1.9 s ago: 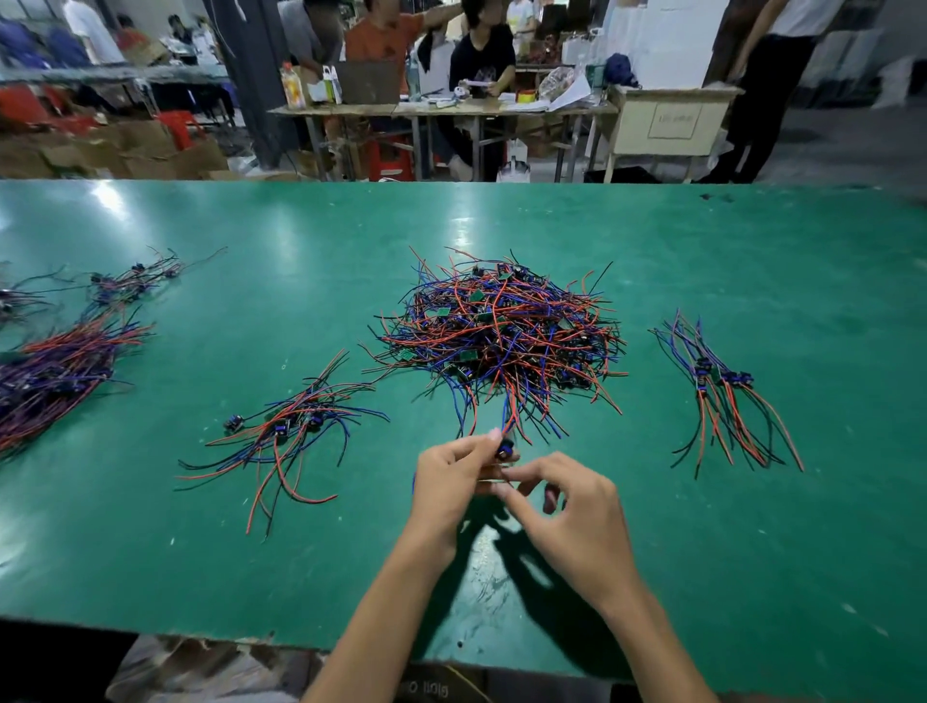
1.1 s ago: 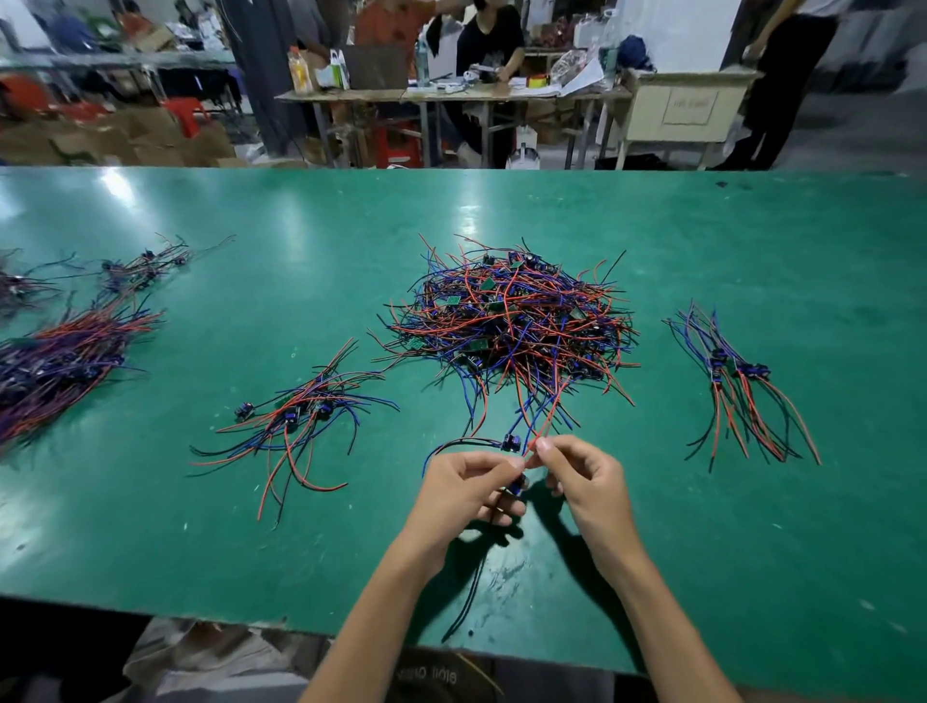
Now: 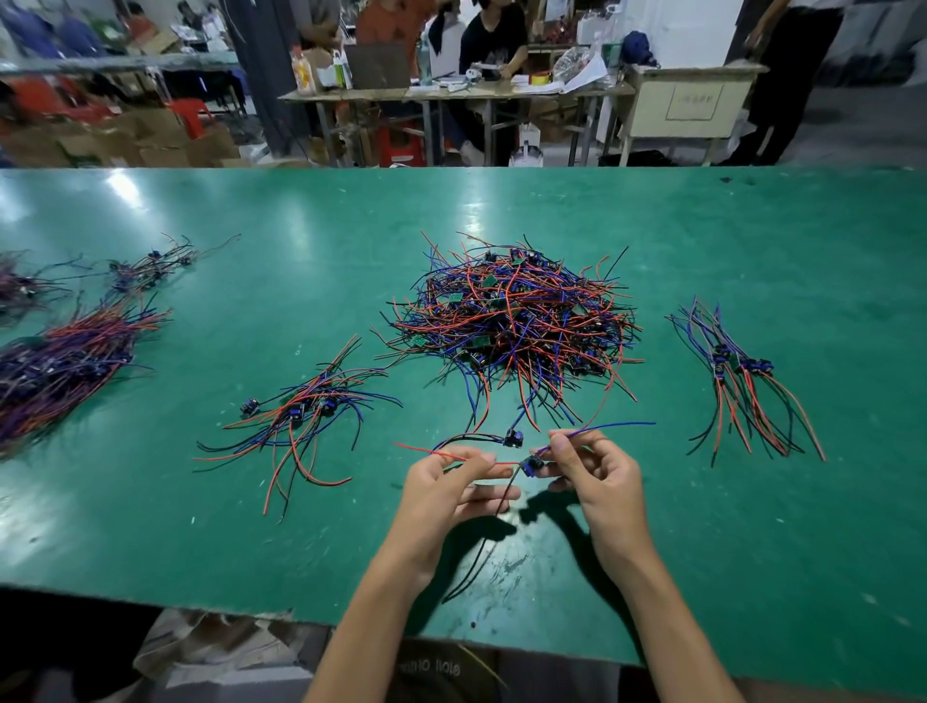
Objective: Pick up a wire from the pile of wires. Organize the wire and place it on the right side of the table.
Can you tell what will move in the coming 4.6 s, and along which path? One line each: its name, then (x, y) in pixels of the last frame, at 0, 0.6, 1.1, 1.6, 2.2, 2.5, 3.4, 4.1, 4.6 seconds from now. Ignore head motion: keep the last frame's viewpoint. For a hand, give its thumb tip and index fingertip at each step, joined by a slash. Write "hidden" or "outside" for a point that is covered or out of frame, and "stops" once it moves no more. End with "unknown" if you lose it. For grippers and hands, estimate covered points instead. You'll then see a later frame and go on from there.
small circuit board with red, blue and black wires: (532, 465) (534, 465) (535, 474) (530, 481) (535, 468) (538, 466) (538, 483) (502, 407) (517, 420)
left hand: (494, 457)/(483, 457) (508, 453)/(509, 433) (539, 452)/(546, 455) (538, 459)/(541, 457) (536, 461)/(547, 459) (534, 457)/(548, 455) (545, 459)/(557, 472) (490, 403)/(494, 403) (465, 432)/(466, 433)
right hand: (553, 438)/(550, 442) (558, 435)/(553, 439) (547, 437)/(547, 445) (542, 443)/(549, 462) (537, 446)/(546, 459) (545, 444)/(523, 445) (594, 379)/(557, 380) (551, 428)/(532, 431) (548, 415)/(540, 418)

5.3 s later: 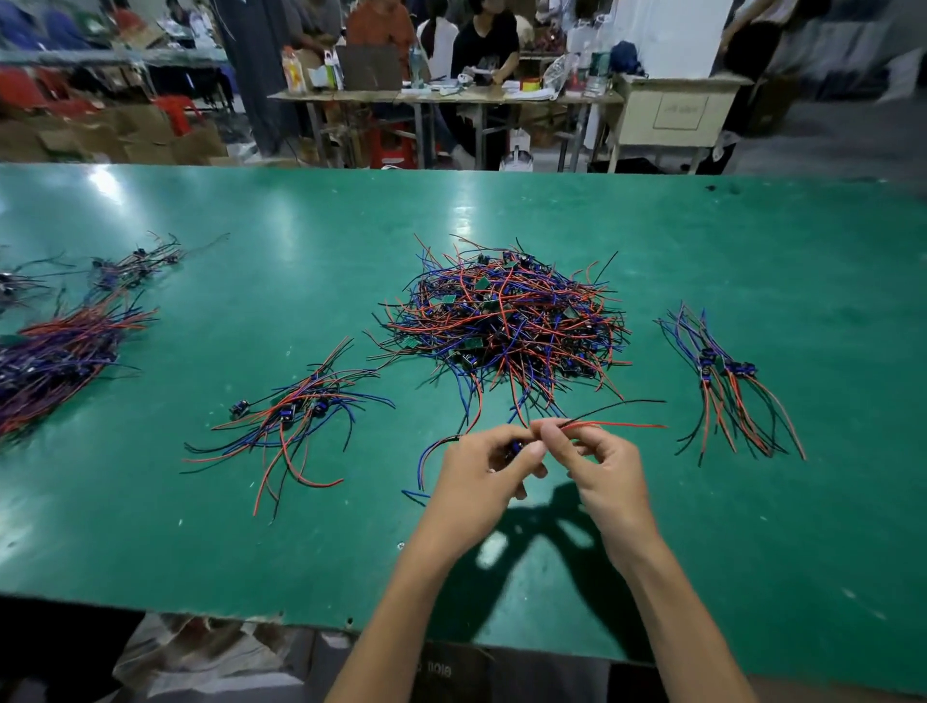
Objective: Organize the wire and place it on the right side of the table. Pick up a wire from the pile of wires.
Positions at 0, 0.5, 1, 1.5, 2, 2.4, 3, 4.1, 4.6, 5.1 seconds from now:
small circuit board with red, blue and black wires: (514, 449) (518, 463) (525, 470) (520, 446) (537, 454) (550, 442) (519, 441) (730, 359) stops
left hand: (536, 444)/(548, 442) (542, 459)/(546, 469) (553, 466)/(546, 478) (529, 466)/(517, 438) (473, 475)/(485, 451) (486, 458)/(480, 445) (444, 445)/(443, 440) (440, 450)/(437, 424) (457, 455)/(461, 442) (449, 456)/(456, 448)
right hand: (545, 424)/(534, 429) (551, 439)/(524, 437) (597, 401)/(589, 395) (585, 419)/(569, 418) (599, 429)/(590, 412) (622, 426)/(616, 415) (580, 428)/(569, 426) (522, 416)/(529, 402) (508, 454)/(508, 432) (516, 454)/(523, 422)

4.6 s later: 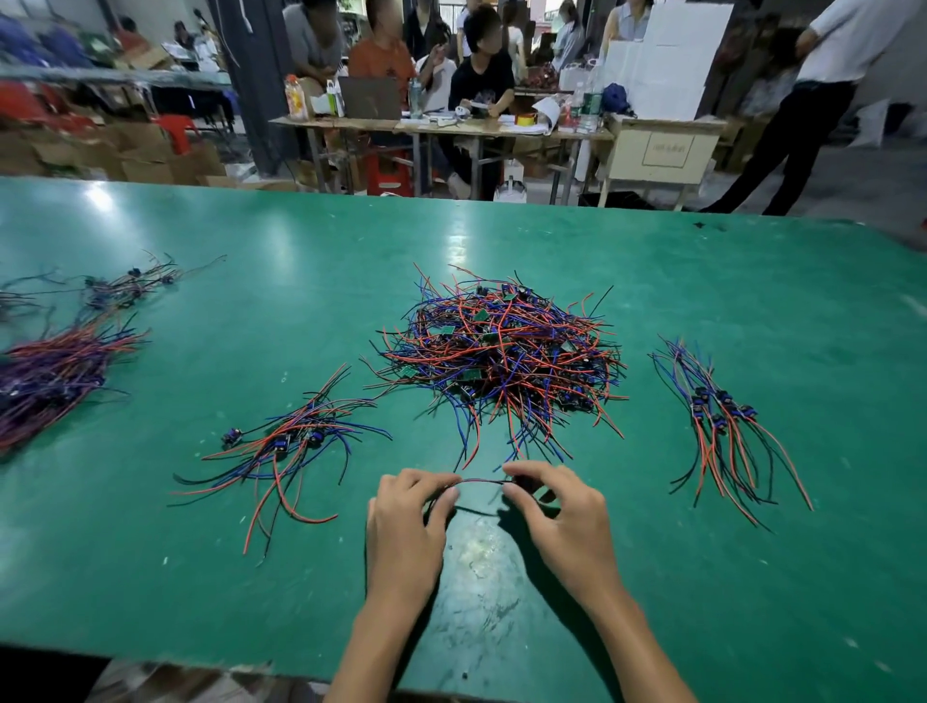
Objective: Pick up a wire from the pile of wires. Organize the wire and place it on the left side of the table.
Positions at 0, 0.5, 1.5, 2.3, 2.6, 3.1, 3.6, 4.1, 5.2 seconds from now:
small circuit board with blue and black wires: (510, 483) (517, 479) (296, 436) hidden hidden hidden hidden hidden hidden
green circuit board with red and black wires: hidden hidden hidden hidden (474, 426) (504, 467) (476, 482) (475, 485) (513, 484)
loose blue wire: hidden hidden hidden hidden (551, 491) (535, 501) (526, 525) hidden hidden
left hand: (454, 490)/(459, 477) (446, 492)/(453, 484) (300, 426)/(300, 422) (474, 434)/(467, 447) (482, 458)/(475, 474) (555, 525)/(536, 534) (513, 469)/(503, 544) (391, 428)/(400, 436) (503, 506)/(517, 513)
right hand: (506, 490)/(506, 468) (515, 491)/(522, 459) (514, 481)/(514, 450) (549, 457)/(545, 461) (559, 454)/(558, 441) (530, 473)/(518, 480) (518, 480)/(511, 494) (458, 467)/(472, 451) (525, 463)/(530, 438)

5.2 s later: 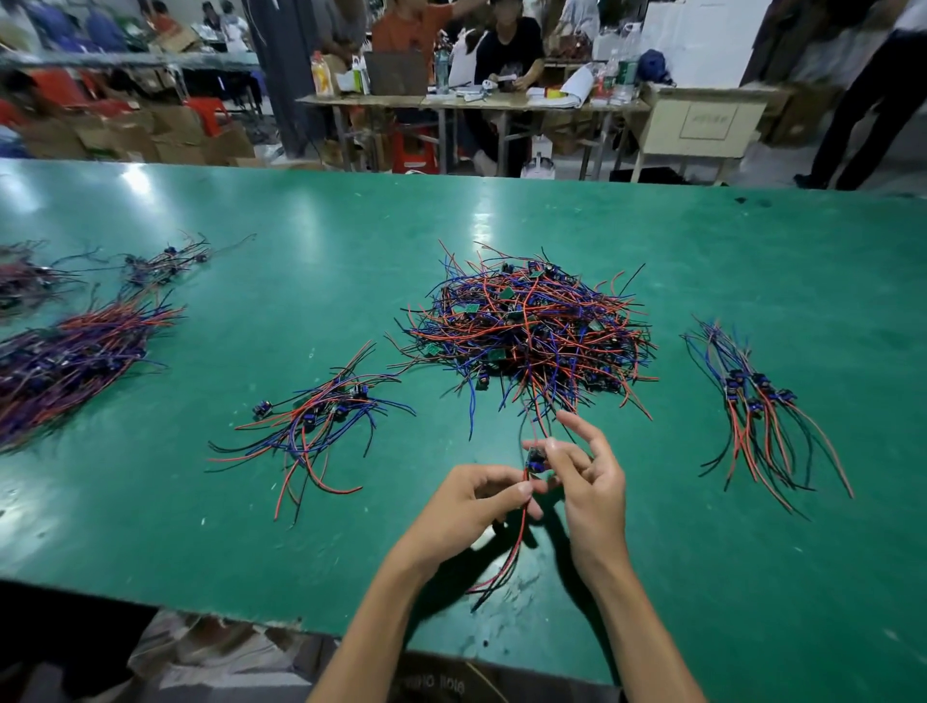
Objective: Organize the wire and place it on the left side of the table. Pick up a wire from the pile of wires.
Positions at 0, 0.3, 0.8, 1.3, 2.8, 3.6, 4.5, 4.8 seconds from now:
green circuit board with red and black wires: (537, 461) (537, 461) (526, 453) (536, 461) (329, 416) stops
small circuit board with red, blue and black wires: hidden hidden hidden hidden (491, 420) (480, 411) (501, 444) (498, 439)
left hand: (527, 482)/(541, 489) (520, 478)/(541, 488) (493, 466)/(505, 449) (521, 467)/(527, 473) (524, 467)/(523, 497) (490, 412)/(496, 413) (496, 429)/(522, 435) (497, 428)/(510, 419)
right hand: (550, 441)/(556, 415) (547, 448)/(575, 411) (544, 453)/(561, 434) (551, 449)/(567, 427) (528, 429)/(511, 450) (549, 444)/(527, 455) (586, 445)/(571, 440) (540, 461)/(527, 460)

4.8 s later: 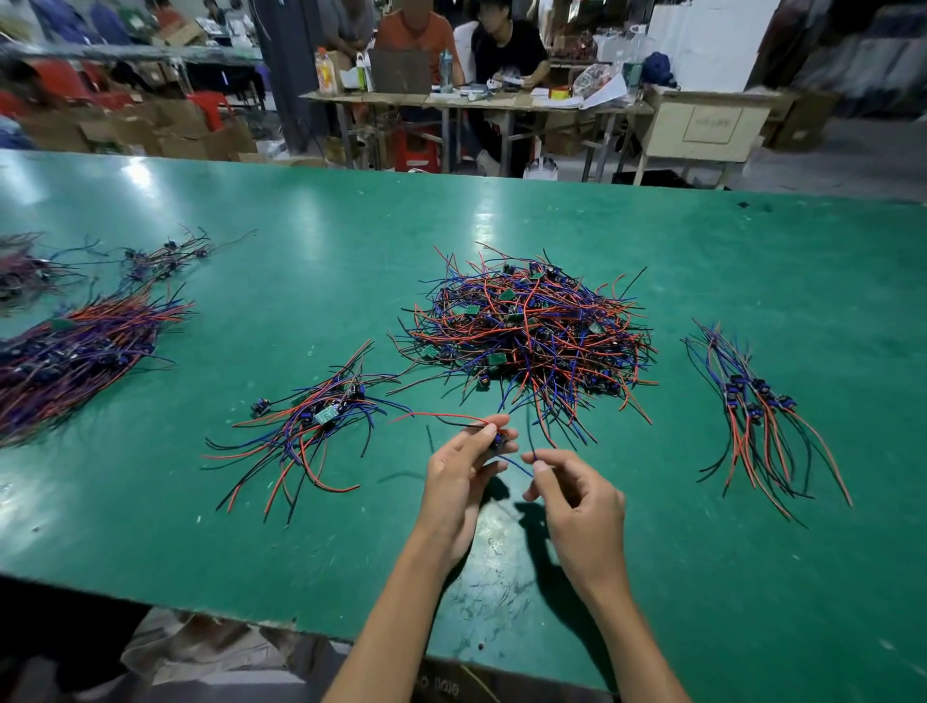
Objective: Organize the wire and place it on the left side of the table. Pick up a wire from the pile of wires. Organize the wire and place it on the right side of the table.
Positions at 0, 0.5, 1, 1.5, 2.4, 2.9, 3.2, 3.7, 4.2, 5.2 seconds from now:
small circuit board with red, blue and black wires: (497, 441) (514, 449) (333, 383) hidden hidden hidden hidden hidden hidden hidden
small circuit board with red, blue and black wires: hidden hidden hidden hidden (547, 480) (576, 463) (563, 451) (547, 459) (557, 465) (535, 494)
left hand: (496, 430)/(509, 421) (512, 436)/(520, 432) (335, 365)/(334, 366) (438, 375)/(431, 363) (547, 516)/(553, 515) (565, 463)/(566, 451) (530, 453)/(533, 459) (501, 439)/(508, 430) (555, 460)/(565, 454) (541, 489)/(545, 495)
right hand: (538, 464)/(525, 463) (522, 468)/(520, 456) (516, 468)/(508, 469) (518, 475)/(507, 472) (552, 440)/(536, 464) (581, 452)/(583, 458) (583, 446)/(569, 445) (568, 452)/(561, 448) (567, 455)/(557, 447) (664, 415)/(639, 404)

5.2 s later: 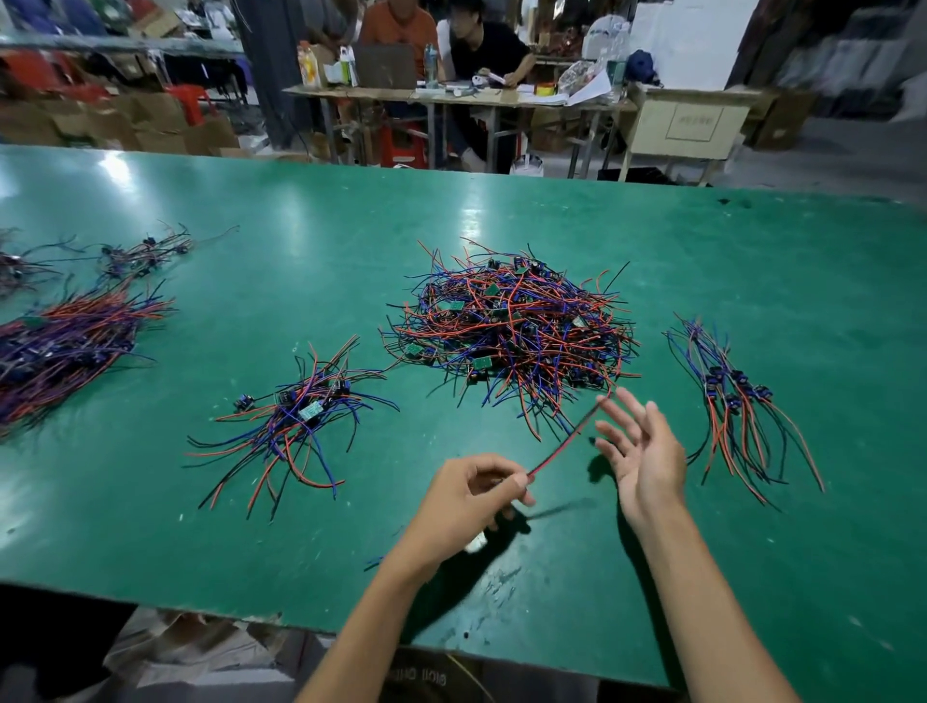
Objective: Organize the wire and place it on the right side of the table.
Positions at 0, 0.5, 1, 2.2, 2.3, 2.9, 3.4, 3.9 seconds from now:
small circuit board with red, blue and black wires: (519, 486) (504, 401) (510, 420) (554, 451) (551, 452) (540, 462) (547, 466) (527, 485)
left hand: (525, 480)/(528, 486) (502, 375)/(520, 396) (506, 391)/(519, 414) (554, 443)/(570, 434) (546, 450)/(555, 440) (539, 454)/(549, 456) (546, 461)/(553, 476) (552, 476)/(553, 491)
right hand: (645, 406)/(621, 395) (528, 441)/(533, 423) (527, 450)/(529, 420) (556, 438)/(541, 443) (562, 434)/(548, 435) (547, 440)/(523, 445) (559, 446)/(536, 444) (606, 421)/(593, 413)

